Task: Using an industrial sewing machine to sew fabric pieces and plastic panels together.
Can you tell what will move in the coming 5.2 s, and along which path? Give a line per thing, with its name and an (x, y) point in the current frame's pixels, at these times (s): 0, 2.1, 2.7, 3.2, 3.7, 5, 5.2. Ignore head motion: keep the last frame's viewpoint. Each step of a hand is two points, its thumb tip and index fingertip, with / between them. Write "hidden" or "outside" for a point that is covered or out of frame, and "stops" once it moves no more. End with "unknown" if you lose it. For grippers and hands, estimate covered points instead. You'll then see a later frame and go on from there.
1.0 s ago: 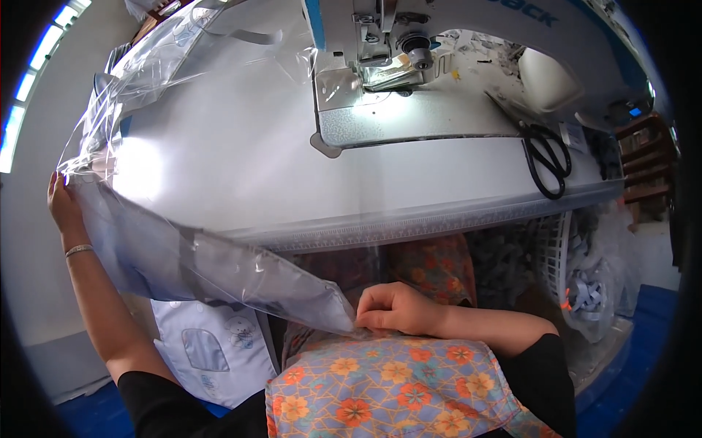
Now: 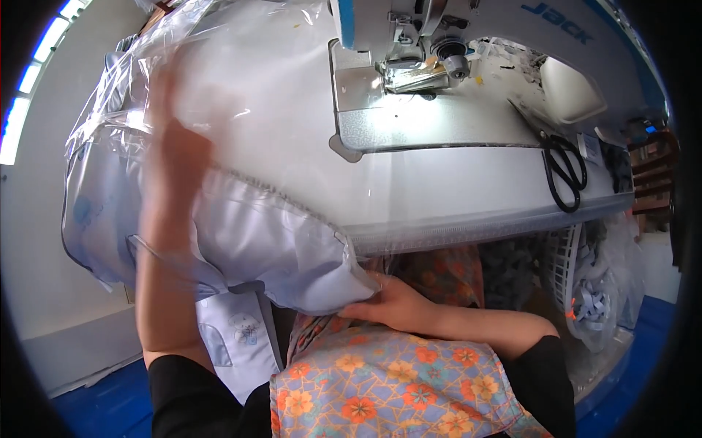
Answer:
white fabric cover with grey trim, pocket and clear plastic panel: (219, 235) (214, 217) (217, 207) (215, 187) (209, 191) (212, 196) (198, 204)
black-handled scissors: (557, 160) (557, 160) (557, 160) (557, 160) (543, 136) (373, 147) (417, 173)
left hand: (197, 134)/(188, 90) (373, 140)/(377, 111) (366, 125)/(371, 107) (355, 102)/(351, 93) (377, 131)/(357, 88) (341, 103)/(338, 78) (333, 113)/(322, 87)
right hand: (341, 318)/(327, 296) (374, 286)/(360, 259) (394, 270)/(388, 231) (438, 61)/(426, 39) (541, 137)/(544, 123) (383, 92)/(365, 128) (425, 138)/(404, 151)

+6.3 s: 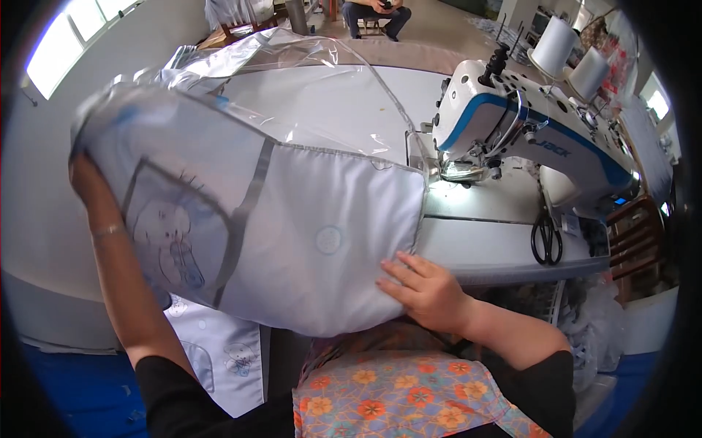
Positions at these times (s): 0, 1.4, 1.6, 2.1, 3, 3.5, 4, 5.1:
white cartoon-print fabric panel with window: (217, 353) (217, 353) (217, 355) (200, 347) (256, 160) (266, 173) (283, 182) (267, 180)
left hand: (83, 150)/(91, 139) (263, 333)/(256, 321) (284, 322)/(284, 317) (208, 315)/(209, 311) (379, 136)/(379, 117) (360, 145)/(359, 129) (313, 119)/(315, 106) (313, 116)/(315, 105)
right hand: (406, 294)/(383, 281) (401, 273)/(340, 245) (411, 266)/(346, 239) (396, 263)/(336, 240) (429, 258)/(427, 237) outside/(511, 431) (517, 426)/(518, 425) (529, 427)/(531, 425)

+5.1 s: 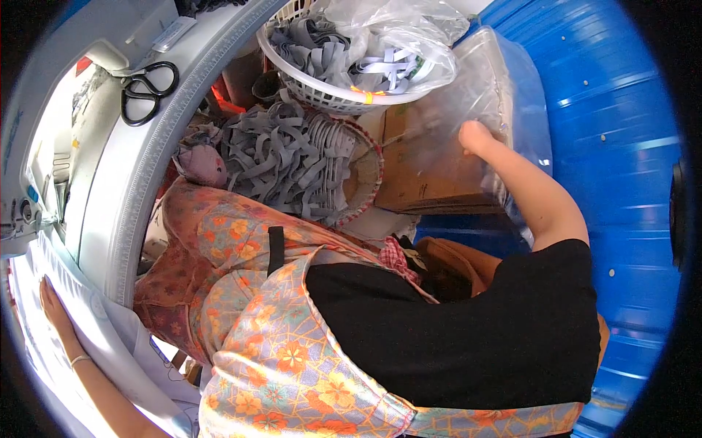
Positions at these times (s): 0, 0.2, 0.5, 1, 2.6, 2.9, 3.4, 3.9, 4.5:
white cartoon-print fabric panel with window: (99, 334) (104, 334) (105, 339) (104, 343) hidden (104, 371) (91, 362) (96, 332) (101, 339)
clear plastic sheet: (466, 126) (465, 118) (459, 118) (455, 126) outside (107, 410) (90, 375) (83, 337) (108, 334)
right hand: (463, 153)/(463, 148) (450, 164)/(450, 160) (453, 167)/(453, 166) (454, 141)/(456, 146) unknown

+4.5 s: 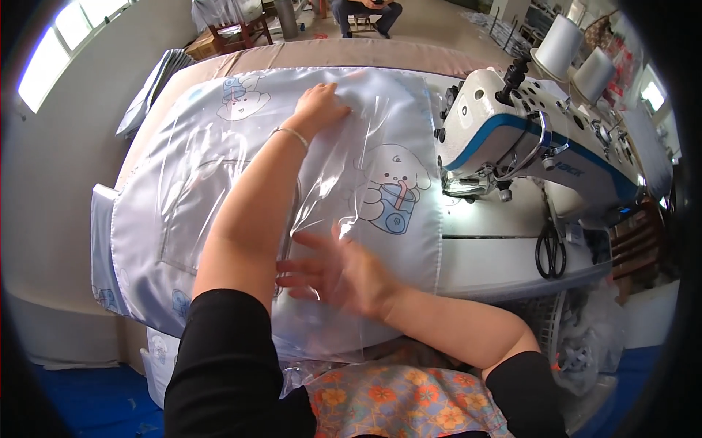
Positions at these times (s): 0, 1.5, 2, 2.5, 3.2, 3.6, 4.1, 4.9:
white cartoon-print fabric panel with window: (280, 208) (274, 192) (251, 282) (286, 288) (281, 283) (295, 298) (301, 292) (308, 285)
clear plastic sheet: (285, 214) (308, 191) (255, 288) (283, 295) (305, 311) (307, 310) (312, 309) (320, 296)
left hand: (348, 108)/(332, 86) (390, 91)/(378, 85) (317, 121)/(321, 126) (400, 189)/(394, 182) (419, 194)/(404, 194) (423, 196)/(417, 192) (429, 222)/(437, 203) (432, 201)/(432, 192)
right hand: (337, 220)/(296, 237) (397, 219)/(411, 174) (374, 237)/(371, 198) (441, 264)/(431, 250) (408, 265)/(426, 246) (425, 293)/(428, 292) (435, 302)/(429, 291) (456, 283)/(458, 273)

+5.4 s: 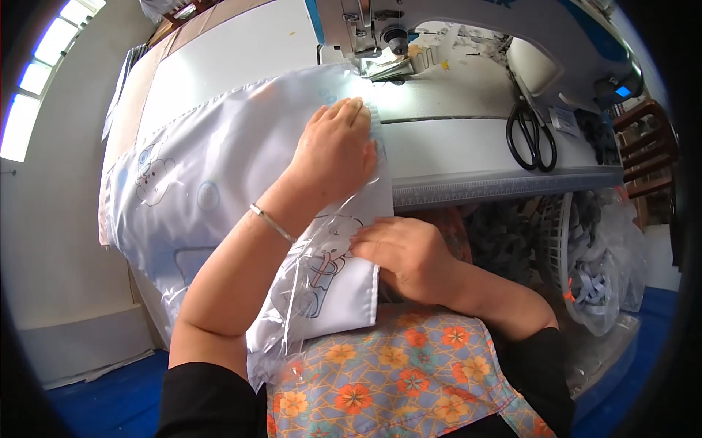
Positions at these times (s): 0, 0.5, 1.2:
white cartoon-print fabric panel with window: (241, 203) (245, 178) (239, 159)
clear plastic sheet: (252, 219) (250, 194) (245, 169)
right hand: (372, 262)/(357, 248) (381, 205)/(368, 194) (393, 205)/(368, 189)

